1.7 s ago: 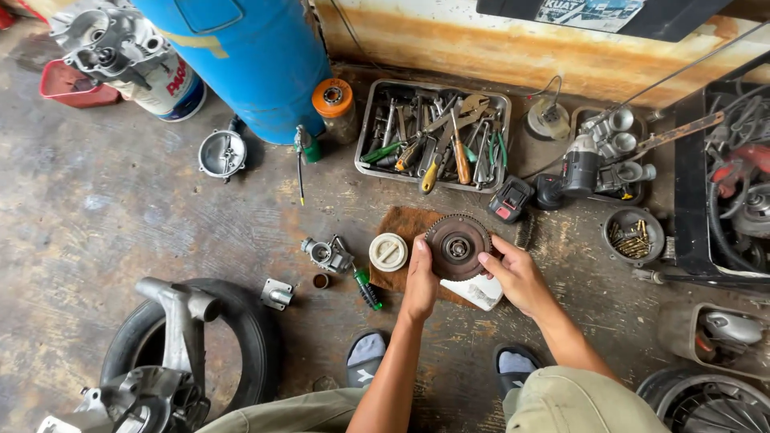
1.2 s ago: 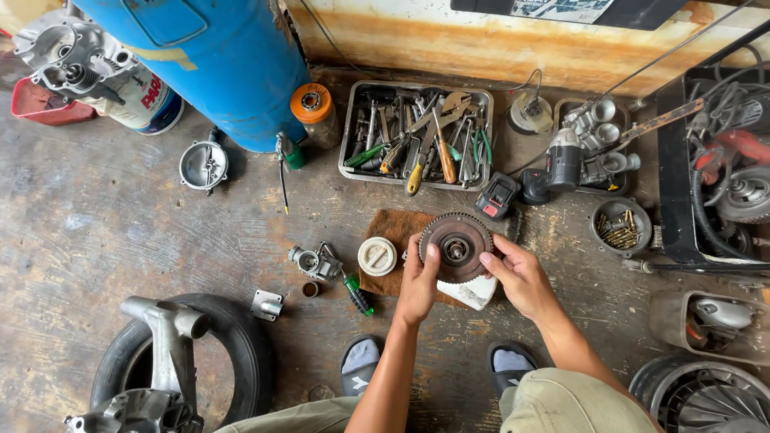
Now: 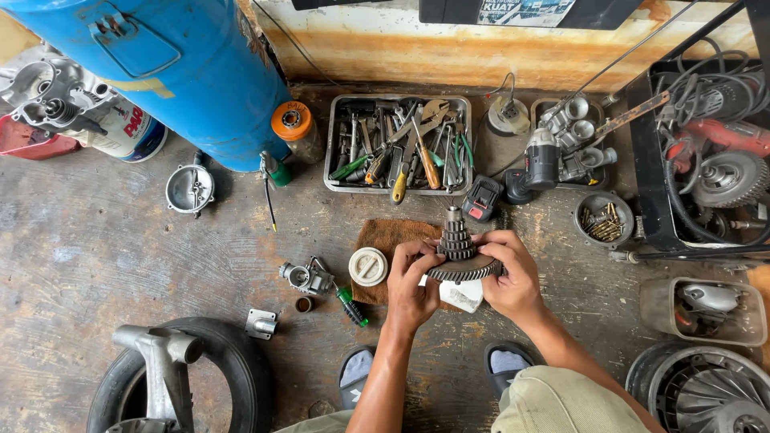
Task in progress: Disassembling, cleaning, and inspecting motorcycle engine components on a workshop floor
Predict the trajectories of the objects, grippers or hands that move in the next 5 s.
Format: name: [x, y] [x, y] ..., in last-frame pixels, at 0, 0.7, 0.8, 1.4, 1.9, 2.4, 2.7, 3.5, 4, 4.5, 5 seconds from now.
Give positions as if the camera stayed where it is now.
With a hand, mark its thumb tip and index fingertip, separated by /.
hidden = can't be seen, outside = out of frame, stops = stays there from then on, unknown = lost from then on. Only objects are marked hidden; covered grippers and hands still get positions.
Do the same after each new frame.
large steel gear with stepped gear shaft: [460, 255] [443, 262] [441, 262] [440, 256] [439, 254] [417, 251] [411, 249] [396, 242] [404, 244] [403, 244] [408, 249]
left hand: [431, 266]/[446, 255] [434, 259]/[430, 247] [432, 259]/[427, 246] [436, 252]/[425, 238] [433, 253]/[421, 235] [409, 251]/[397, 236] [402, 249]/[389, 234] [385, 247]/[372, 232] [395, 253]/[380, 233] [396, 254]/[379, 234] [402, 257]/[384, 235]
right hand: [480, 251]/[478, 252] [455, 271]/[454, 235] [453, 270]/[453, 233] [460, 264]/[461, 232] [461, 263]/[460, 229] [474, 267]/[467, 247] [463, 283]/[452, 268] [453, 307]/[442, 296] stops

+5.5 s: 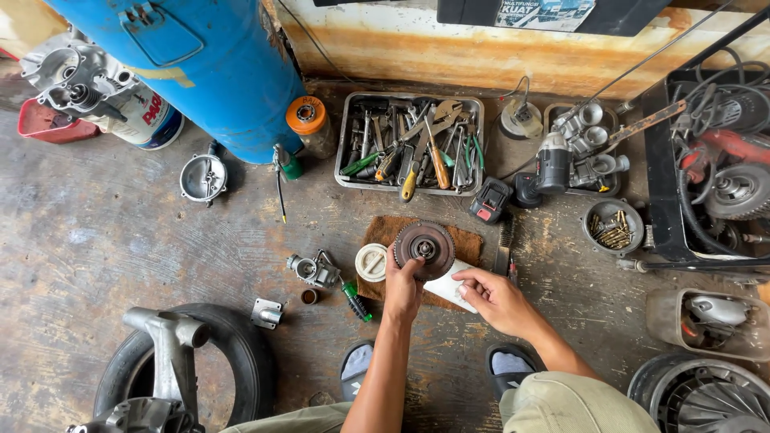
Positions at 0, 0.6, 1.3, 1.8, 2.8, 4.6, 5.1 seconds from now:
large steel gear with stepped gear shaft: [425, 249] [425, 252] [357, 258] [338, 255] [354, 259] hidden hidden
left hand: [420, 256]/[403, 235] [423, 257]/[406, 235] [358, 266]/[333, 247] [336, 264]/[311, 249] [352, 265]/[333, 249] unknown
right hand: [467, 293]/[456, 281] [467, 288]/[456, 274] [443, 263]/[430, 248] [438, 274]/[426, 263] [423, 284]/[411, 273] unknown

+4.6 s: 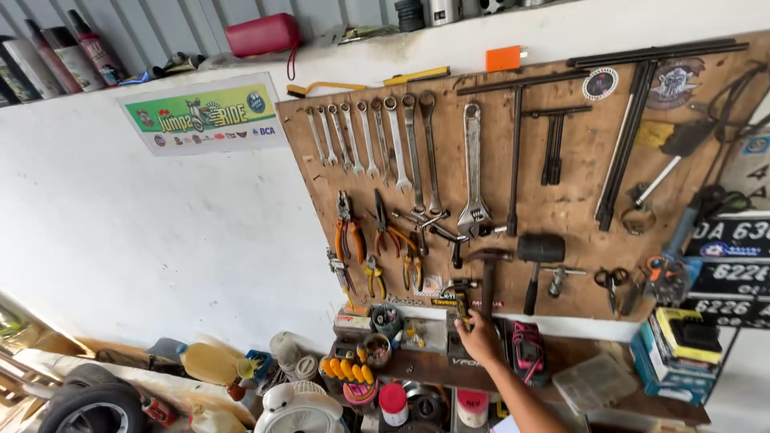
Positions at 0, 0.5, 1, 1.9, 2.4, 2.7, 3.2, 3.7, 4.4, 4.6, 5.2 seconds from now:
small claw hammer with black and yellow grip: [462, 303] [452, 301] [462, 350] outside outside outside outside outside outside outside outside
right hand: [456, 323]/[471, 311] [447, 304]/[459, 314] [462, 359]/[462, 347] outside outside outside outside outside outside outside outside

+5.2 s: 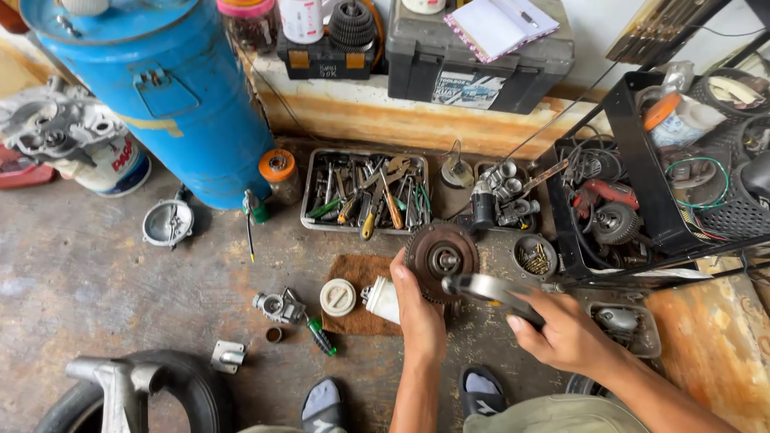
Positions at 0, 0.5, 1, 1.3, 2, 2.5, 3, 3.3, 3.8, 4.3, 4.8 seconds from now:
large steel gear with stepped gear shaft: [442, 260] [445, 264] [457, 279] [464, 283] [480, 289] [473, 307] [484, 307] [484, 305] [493, 291] [488, 281] [508, 282]
small claw hammer with black and yellow grip: [502, 297] [511, 279] [563, 269] [556, 270] [566, 264] [554, 273] [557, 269] [555, 264] [572, 258] [547, 255] [558, 317]
left hand: [397, 274]/[418, 246] [441, 282]/[414, 249] [466, 303]/[469, 304] [482, 308]/[479, 316] [440, 291]/[431, 251] [458, 281]/[459, 266] [470, 291]/[471, 273] [455, 282]/[467, 269] [473, 302]/[475, 288] [470, 287]/[473, 281] [492, 283]/[493, 285]
right hand: [519, 325]/[505, 294] [524, 308]/[519, 280] [545, 284]/[537, 280] [519, 303]/[527, 279] [522, 297]/[534, 275] [514, 308]/[524, 281] [508, 299]/[527, 281] [509, 290]/[524, 272] [523, 272]/[545, 265] [512, 271]/[527, 266] [544, 322]/[543, 320]

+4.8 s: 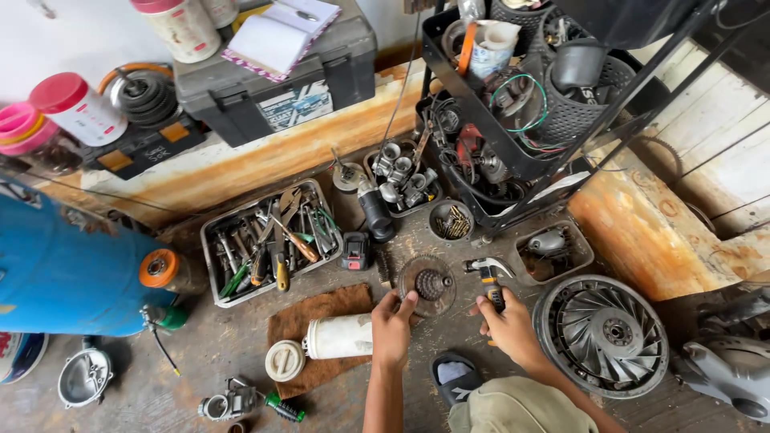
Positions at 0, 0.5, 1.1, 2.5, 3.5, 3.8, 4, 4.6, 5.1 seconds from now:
large steel gear with stepped gear shaft: [427, 285] [496, 194] hidden hidden [522, 207] [522, 207] hidden hidden hidden
small claw hammer with black and yellow grip: [492, 291] [587, 253] [593, 249] [535, 287] [422, 305] [443, 309] [405, 330] stops
white plastic jar: [342, 337] [342, 337] [342, 337] [342, 337] [342, 337] [342, 337] [364, 347] [352, 350] [352, 340]
left hand: [413, 294]/[417, 294] [483, 204]/[482, 204] [506, 188]/[493, 185] [449, 268]/[449, 278] [324, 367]/[330, 376] [328, 362]/[337, 367] [333, 353]/[339, 358] [340, 343]/[342, 350] [324, 352]/[330, 351]
right hand: [482, 303]/[482, 301] [565, 268]/[560, 265] [570, 263]/[564, 258] [517, 302]/[511, 299] [435, 321]/[446, 309] [453, 322]/[460, 303] [394, 332]/[395, 302] [371, 368]/[352, 320] [380, 354]/[348, 316]

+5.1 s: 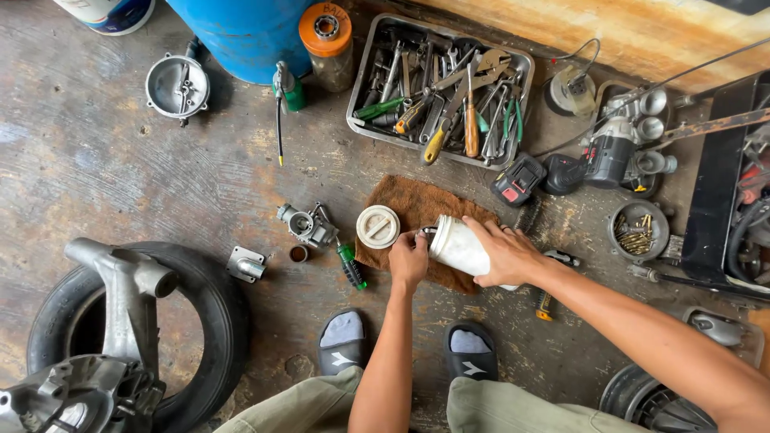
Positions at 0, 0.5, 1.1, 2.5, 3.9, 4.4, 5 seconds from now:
white plastic jar: [470, 250] [477, 254] [477, 260] [479, 254] [478, 252] [479, 255] [486, 250]
silver carburetor float bowl: [428, 232] [423, 227] [419, 207] stops
left hand: [420, 234]/[418, 234] [405, 228]/[405, 228] [411, 211]/[408, 198] [421, 259]/[414, 259] [408, 254]/[405, 253] [426, 259]/[410, 243] [426, 257]/[417, 249]
right hand: [480, 280]/[469, 218] [490, 284]/[476, 224] [489, 288]/[474, 230] [500, 284]/[477, 229] [498, 279]/[473, 228] [500, 281]/[476, 230] [509, 277]/[484, 226]

